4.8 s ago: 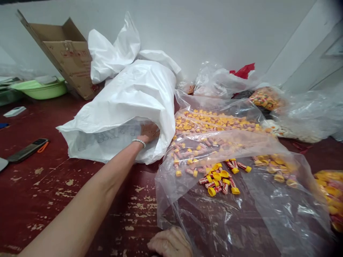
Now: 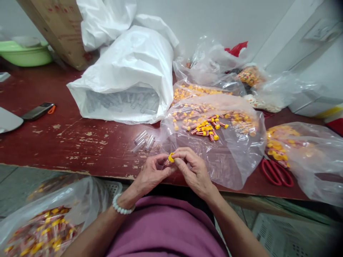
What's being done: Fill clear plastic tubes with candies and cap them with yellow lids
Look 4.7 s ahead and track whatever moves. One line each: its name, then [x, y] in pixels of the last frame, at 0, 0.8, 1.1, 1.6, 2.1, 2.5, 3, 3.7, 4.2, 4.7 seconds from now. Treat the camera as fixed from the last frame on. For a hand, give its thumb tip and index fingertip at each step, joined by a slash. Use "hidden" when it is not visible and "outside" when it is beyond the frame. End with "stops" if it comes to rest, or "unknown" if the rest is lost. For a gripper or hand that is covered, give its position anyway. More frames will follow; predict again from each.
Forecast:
bunch of clear plastic tubes: [163, 163] [161, 162] [166, 164] [170, 171] [166, 172] [133, 168] [129, 164] [147, 173] [149, 173] [152, 167]
candy stick with yellow lid: [171, 158] [167, 157] [172, 160] [172, 168] [165, 168] [129, 165] [123, 159] [145, 162] stops
candy stick with yellow lid: hidden [217, 136] [203, 144] [179, 167] [174, 167] [138, 161] [131, 154] hidden hidden [153, 157]
left hand: [177, 167]/[177, 165] [175, 164]/[173, 160] [177, 167]/[176, 161] [177, 172]/[180, 164] [174, 175]/[177, 169] [146, 166]/[143, 163] [140, 156]/[138, 155] [160, 170]/[160, 155] [161, 174]/[161, 158] [164, 169]/[163, 157]
right hand: [176, 160]/[171, 159] [212, 135]/[214, 133] [200, 145]/[198, 138] [182, 146]/[179, 133] [177, 139]/[170, 134] [150, 145]/[142, 141] [153, 158]/[143, 154] [147, 185]/[142, 155] [146, 188]/[142, 160] [200, 137]/[199, 137]

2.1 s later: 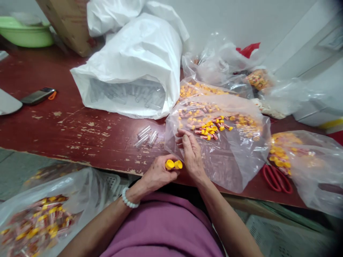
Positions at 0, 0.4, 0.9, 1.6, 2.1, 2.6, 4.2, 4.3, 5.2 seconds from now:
bunch of clear plastic tubes: [170, 169] [137, 163] [133, 159] [152, 169] [153, 169] [156, 164] [158, 168] [156, 172] hidden
candy stick with yellow lid: [169, 165] [133, 160] [127, 153] [149, 158] [151, 161] [150, 159] [151, 163] [149, 163] hidden
candy stick with yellow lid: [178, 165] [142, 156] [135, 148] hidden hidden [158, 153] [159, 159] [157, 159] hidden
candy stick with yellow lid: hidden hidden hidden hidden hidden [209, 133] [166, 163] [165, 163] hidden
left hand: [178, 173]/[181, 168] [150, 162]/[146, 158] [145, 151]/[142, 150] [165, 167]/[165, 152] [166, 171]/[166, 155] [169, 166]/[167, 154] [169, 172]/[170, 163] [167, 174]/[170, 165] unknown
right hand: [185, 137]/[177, 131] [154, 140]/[146, 136] [157, 155]/[147, 149] [150, 181]/[147, 150] [150, 184]/[147, 156] [205, 137]/[204, 137] [162, 178]/[163, 159] [161, 180]/[161, 161] [160, 169]/[156, 156]

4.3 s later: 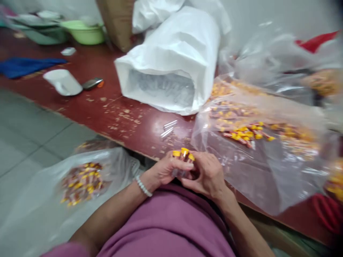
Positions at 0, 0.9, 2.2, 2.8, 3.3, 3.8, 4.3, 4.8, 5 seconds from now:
bunch of clear plastic tubes: [169, 128] [169, 128] [173, 137] [173, 149] [190, 156] [193, 156] [191, 160] [192, 157] [191, 155]
candy stick with yellow lid: hidden hidden hidden [247, 134] [250, 141] [208, 153] [204, 154] [202, 156] [202, 152]
right hand: [184, 173]/[187, 155] [185, 163]/[184, 149] [180, 141]/[179, 133] [247, 139]/[245, 132] [246, 143]/[246, 137] [209, 162]/[216, 145] [188, 178]/[200, 148] [185, 172]/[196, 152] [195, 168]/[203, 144]

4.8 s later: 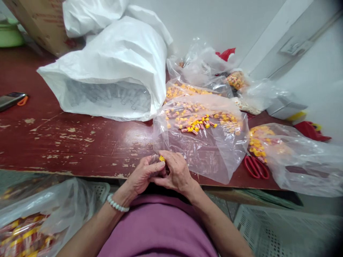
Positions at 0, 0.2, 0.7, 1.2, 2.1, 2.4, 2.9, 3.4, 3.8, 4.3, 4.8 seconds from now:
bunch of clear plastic tubes: [156, 161] [155, 159] [152, 160] [156, 163] [154, 166] [150, 168] outside [2, 250] hidden hidden hidden
candy stick with yellow lid: [162, 158] [161, 155] [159, 155] [159, 157] [153, 156] [150, 157] outside hidden hidden hidden hidden
candy stick with yellow lid: hidden hidden [195, 127] [166, 158] hidden hidden [22, 232] hidden hidden hidden hidden
left hand: [166, 164]/[163, 168] [165, 160]/[163, 159] [164, 163]/[161, 158] [170, 168]/[168, 165] [162, 167]/[165, 160] [161, 170]/[163, 163] [40, 230]/[45, 218] [23, 235]/[11, 235] [95, 130]/[95, 126] [139, 101]/[135, 93] [133, 106]/[135, 102]
right hand: [150, 180]/[157, 155] [157, 172]/[160, 147] [193, 129]/[190, 126] [163, 164]/[159, 151] [152, 177]/[150, 151] [151, 178]/[146, 156] [152, 165]/[154, 148] [153, 162]/[151, 153] [155, 159]/[151, 153] [158, 158]/[154, 151] [159, 157]/[155, 152]

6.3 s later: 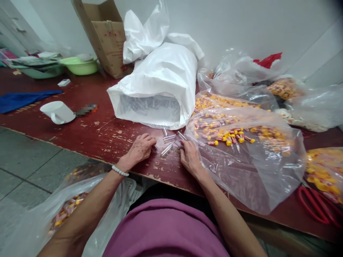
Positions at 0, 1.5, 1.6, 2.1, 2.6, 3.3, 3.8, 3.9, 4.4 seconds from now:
bunch of clear plastic tubes: [156, 143] [169, 154] [169, 155] [171, 158] [179, 164] [196, 180] [186, 168] [186, 167] [190, 170]
candy stick with yellow lid: hidden hidden hidden [217, 142] [199, 162] [206, 184] [195, 167] [194, 166] [197, 167]
candy stick with yellow lid: hidden hidden hidden hidden hidden hidden [232, 142] [237, 145] [204, 171]
left hand: [150, 147]/[156, 146] [175, 164]/[179, 151] [177, 165]/[179, 152] [182, 164]/[179, 156] [189, 171]/[190, 164] [212, 191]/[209, 185] [198, 175]/[193, 167] [198, 174]/[194, 167] [199, 178]/[199, 170]
right hand: [184, 150]/[179, 141] [176, 158]/[174, 149] [175, 160]/[173, 150] [216, 145]/[213, 141] [203, 166]/[194, 158] [202, 148]/[200, 140] [230, 143]/[231, 141] [230, 145]/[230, 142] [208, 163]/[202, 155]

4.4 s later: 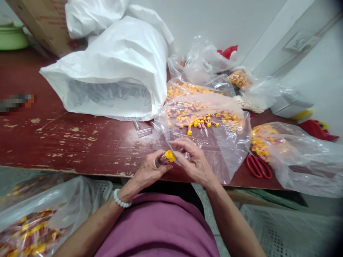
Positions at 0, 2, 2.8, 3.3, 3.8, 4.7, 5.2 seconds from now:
bunch of clear plastic tubes: [162, 160] hidden [139, 173] [20, 247] hidden hidden hidden
candy stick with yellow lid: [169, 156] hidden [137, 167] hidden hidden hidden hidden
right hand: [176, 151]/[170, 144] [165, 139]/[161, 132] [132, 189]/[131, 165] [143, 169]/[139, 160] [141, 168]/[135, 164] [157, 129]/[155, 122] [153, 133]/[150, 127]

